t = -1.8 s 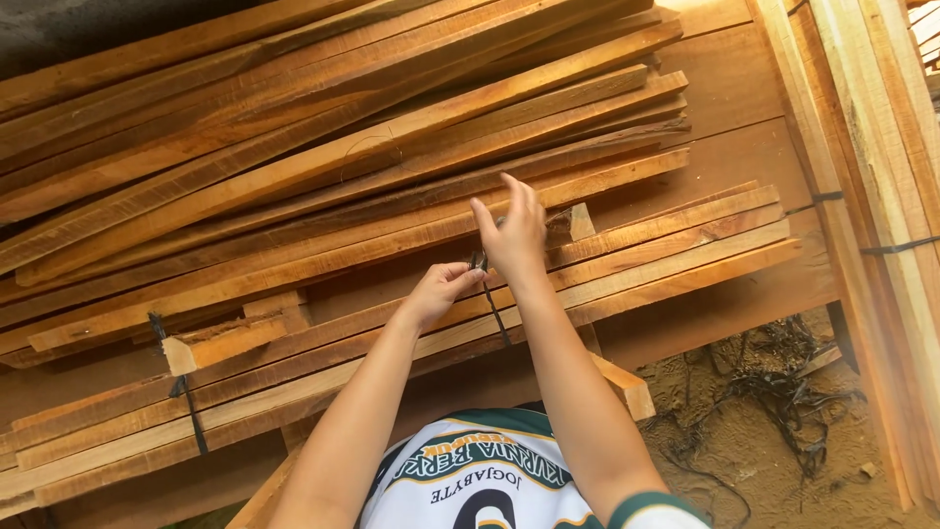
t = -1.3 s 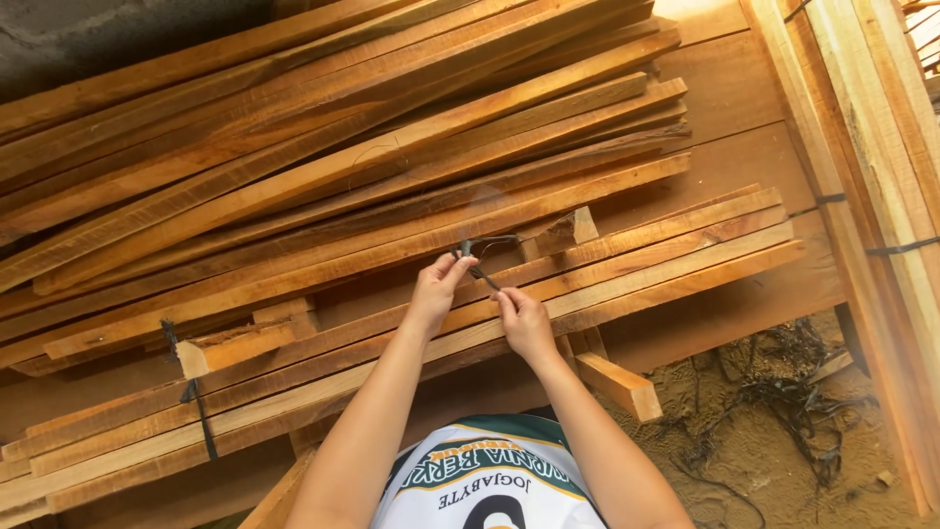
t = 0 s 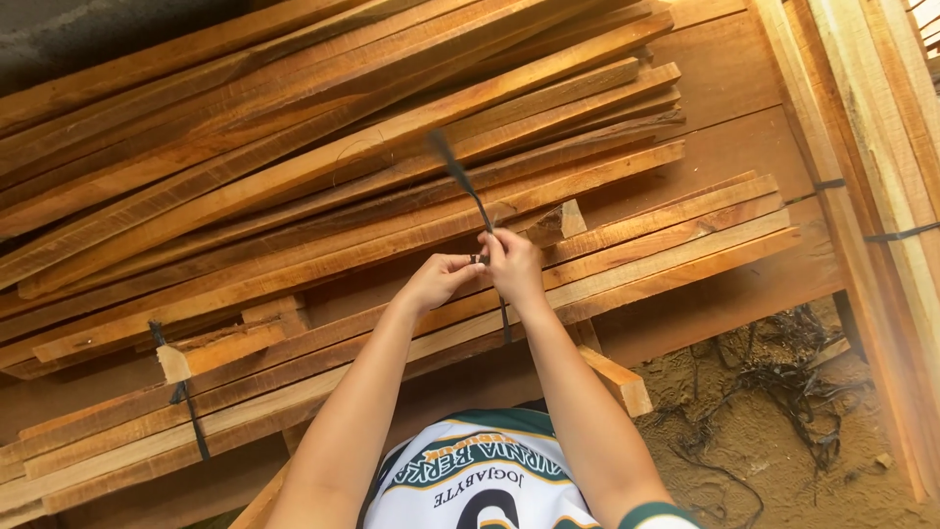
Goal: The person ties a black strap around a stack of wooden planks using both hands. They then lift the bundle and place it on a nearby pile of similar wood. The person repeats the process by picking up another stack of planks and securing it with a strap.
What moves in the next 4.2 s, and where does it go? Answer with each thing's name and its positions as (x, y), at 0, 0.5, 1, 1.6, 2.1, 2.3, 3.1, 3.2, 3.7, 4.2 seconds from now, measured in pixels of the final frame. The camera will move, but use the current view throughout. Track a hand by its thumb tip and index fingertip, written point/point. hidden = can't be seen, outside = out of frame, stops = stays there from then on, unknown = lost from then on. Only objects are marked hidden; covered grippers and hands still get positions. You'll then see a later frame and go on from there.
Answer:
left hand: (480, 270)/(485, 270) (487, 256)/(492, 261) (489, 261)/(490, 260) (470, 224)/(477, 225) (453, 224)/(469, 237) (490, 224)/(477, 241) (482, 264)/(482, 260) (482, 263)/(483, 259) (486, 269)/(484, 265) (483, 253)/(479, 258)
right hand: (491, 237)/(479, 239) (492, 283)/(484, 283) (500, 273)/(489, 272) (485, 260)/(474, 268) (481, 261)/(472, 279) (487, 259)/(475, 266) (489, 252)/(505, 252) (480, 272)/(491, 260) (493, 276)/(487, 274) (490, 277)/(484, 268)

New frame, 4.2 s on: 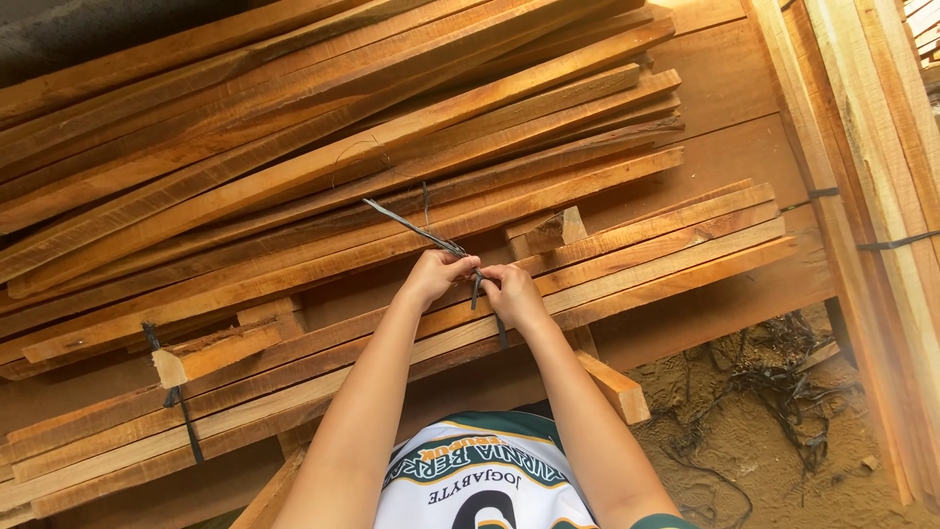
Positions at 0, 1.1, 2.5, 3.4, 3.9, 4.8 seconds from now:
left hand: (478, 261)/(474, 266) (460, 254)/(460, 272) (460, 246)/(468, 257) (474, 262)/(477, 267) (463, 241)/(472, 252) (453, 244)/(460, 248)
right hand: (485, 284)/(479, 275) (470, 296)/(476, 303) stops

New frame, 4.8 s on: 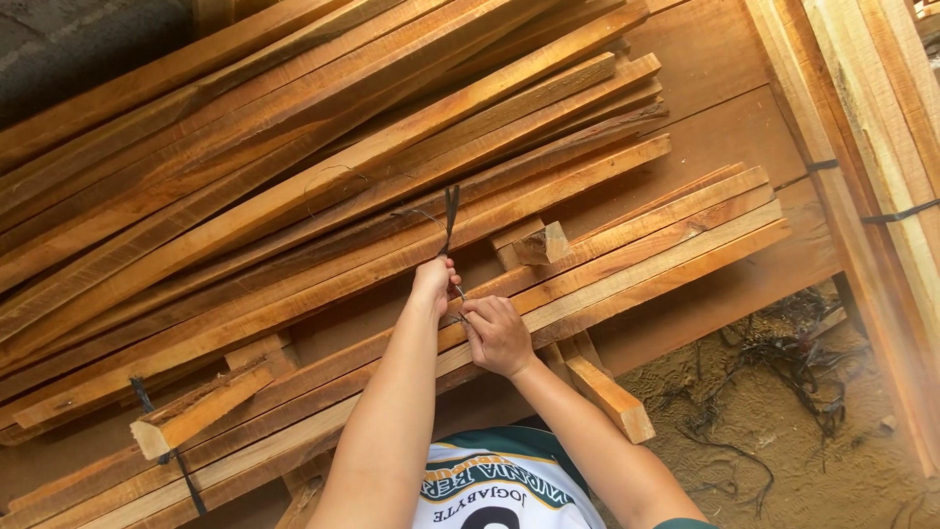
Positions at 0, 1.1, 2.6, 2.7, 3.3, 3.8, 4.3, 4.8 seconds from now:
left hand: (442, 258)/(449, 262) (409, 156)/(422, 176) (460, 256)/(468, 274) (455, 256)/(464, 269) (444, 252)/(456, 261) (434, 260)/(444, 269) (433, 264)/(445, 272) (440, 259)/(445, 266)
right hand: (461, 319)/(467, 325) (460, 321)/(468, 326) (464, 310)/(469, 315) (463, 308)/(469, 311) (463, 311)/(464, 321) (462, 274)/(459, 268) (481, 267)/(473, 262) (469, 319)/(461, 310)

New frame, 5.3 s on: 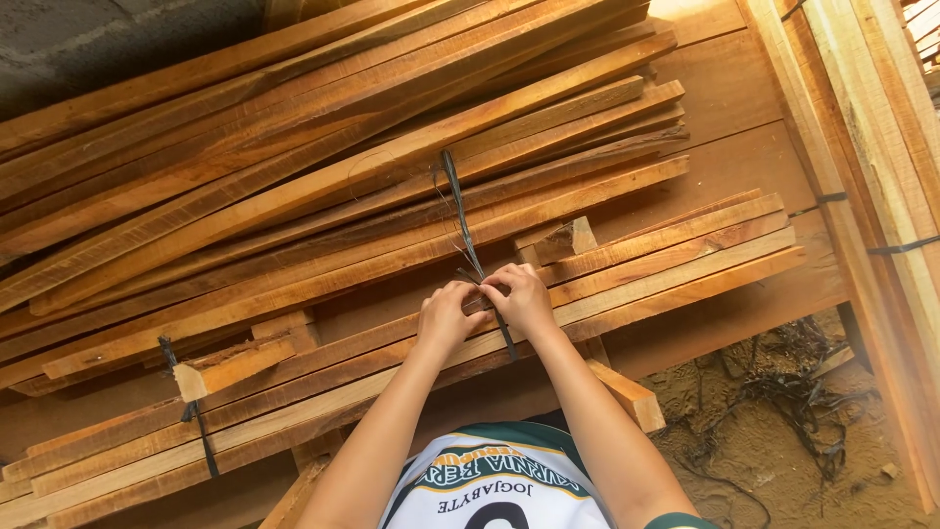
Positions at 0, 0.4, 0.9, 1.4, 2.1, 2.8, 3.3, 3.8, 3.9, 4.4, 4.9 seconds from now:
black plastic strap: (480, 284) (481, 281) (483, 278) (489, 276) (473, 271) (482, 260) stops
left hand: (484, 317)/(478, 292) (470, 287)/(468, 286) (476, 265)/(468, 288) (473, 258)/(484, 269) (457, 257)/(461, 270) (482, 265)/(499, 253) (473, 271)/(472, 265) (465, 272)/(467, 269) (461, 273)/(463, 271) (474, 273)/(483, 259) (459, 277)/(471, 260)
right hand: (486, 292)/(486, 288) (486, 296)/(482, 290) (483, 282)/(489, 290) (488, 277)/(489, 294) (482, 268)/(477, 266) (479, 273)/(479, 285) (479, 266)/(477, 288) (480, 264)/(478, 269) (480, 263)/(479, 269) (480, 268)/(476, 274) (485, 261)/(481, 274)

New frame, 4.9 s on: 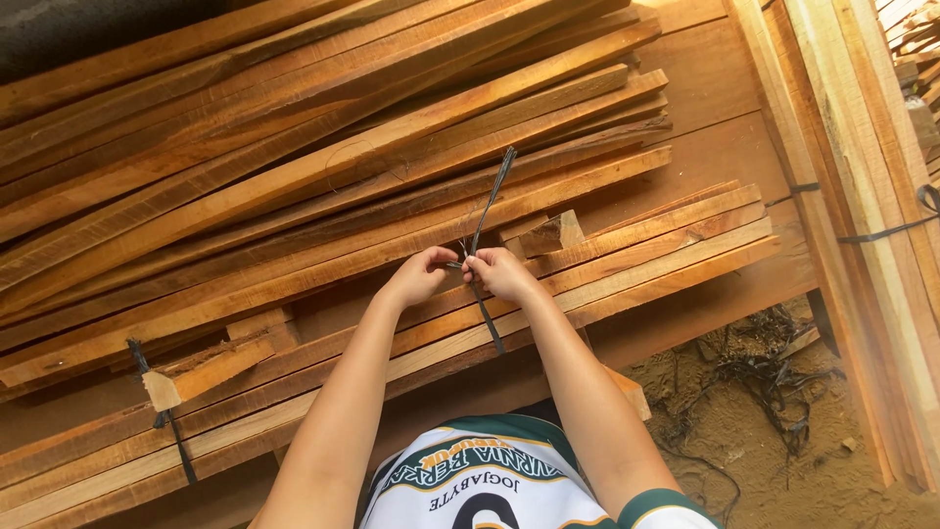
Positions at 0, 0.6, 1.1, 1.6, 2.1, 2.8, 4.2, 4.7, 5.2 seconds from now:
black plastic strap: (468, 264) (468, 264) (468, 268) (469, 268) (467, 263) (464, 287) (469, 270) stops
left hand: (443, 275)/(455, 258) (447, 275)/(446, 245) (458, 275)/(459, 270) (461, 274)/(461, 269) (458, 277)/(442, 251) (450, 287)/(467, 282) (459, 264)/(463, 259) (450, 248)/(454, 246) (473, 274)/(474, 271)
right hand: (469, 260)/(465, 273) (469, 261)/(465, 276) (469, 259)/(463, 275) (462, 282)/(478, 275) (469, 279)/(472, 263) (473, 306)/(479, 306) (470, 287)/(468, 282) (482, 276)/(481, 271) (456, 238)/(456, 230)

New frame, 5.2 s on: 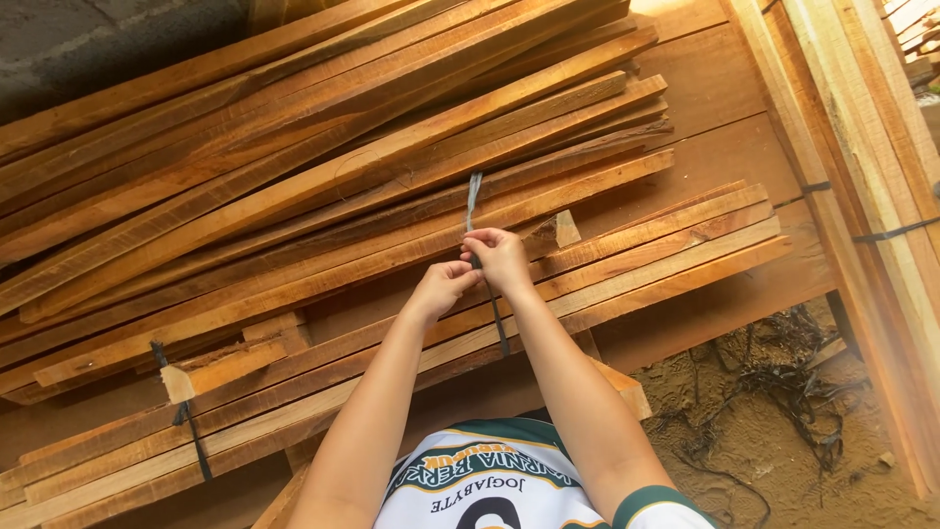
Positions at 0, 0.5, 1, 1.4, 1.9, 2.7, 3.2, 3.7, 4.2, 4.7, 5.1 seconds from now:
black plastic strap: (480, 267) (483, 266) (479, 264) (471, 265) (473, 268) (486, 275) (481, 277) (476, 280) (471, 281) (478, 286) (477, 290)
left hand: (481, 276)/(483, 273) (474, 264)/(472, 259) (480, 264)/(482, 259) (453, 252)/(457, 273) (457, 238)/(468, 244) (480, 277)/(480, 273) (479, 280)/(478, 273) (476, 269)/(476, 269) (466, 255)/(470, 261) (477, 253)/(453, 281) (472, 259)/(482, 275)
right hand: (465, 241)/(464, 235) (486, 280)/(478, 283) (471, 280)/(469, 286) (475, 262)/(474, 287) (474, 270)/(470, 285) (491, 261)/(483, 267) (489, 285)/(479, 279) (486, 286)/(483, 277) (479, 294)/(475, 300) (481, 309)/(480, 312) (482, 310)/(480, 311)

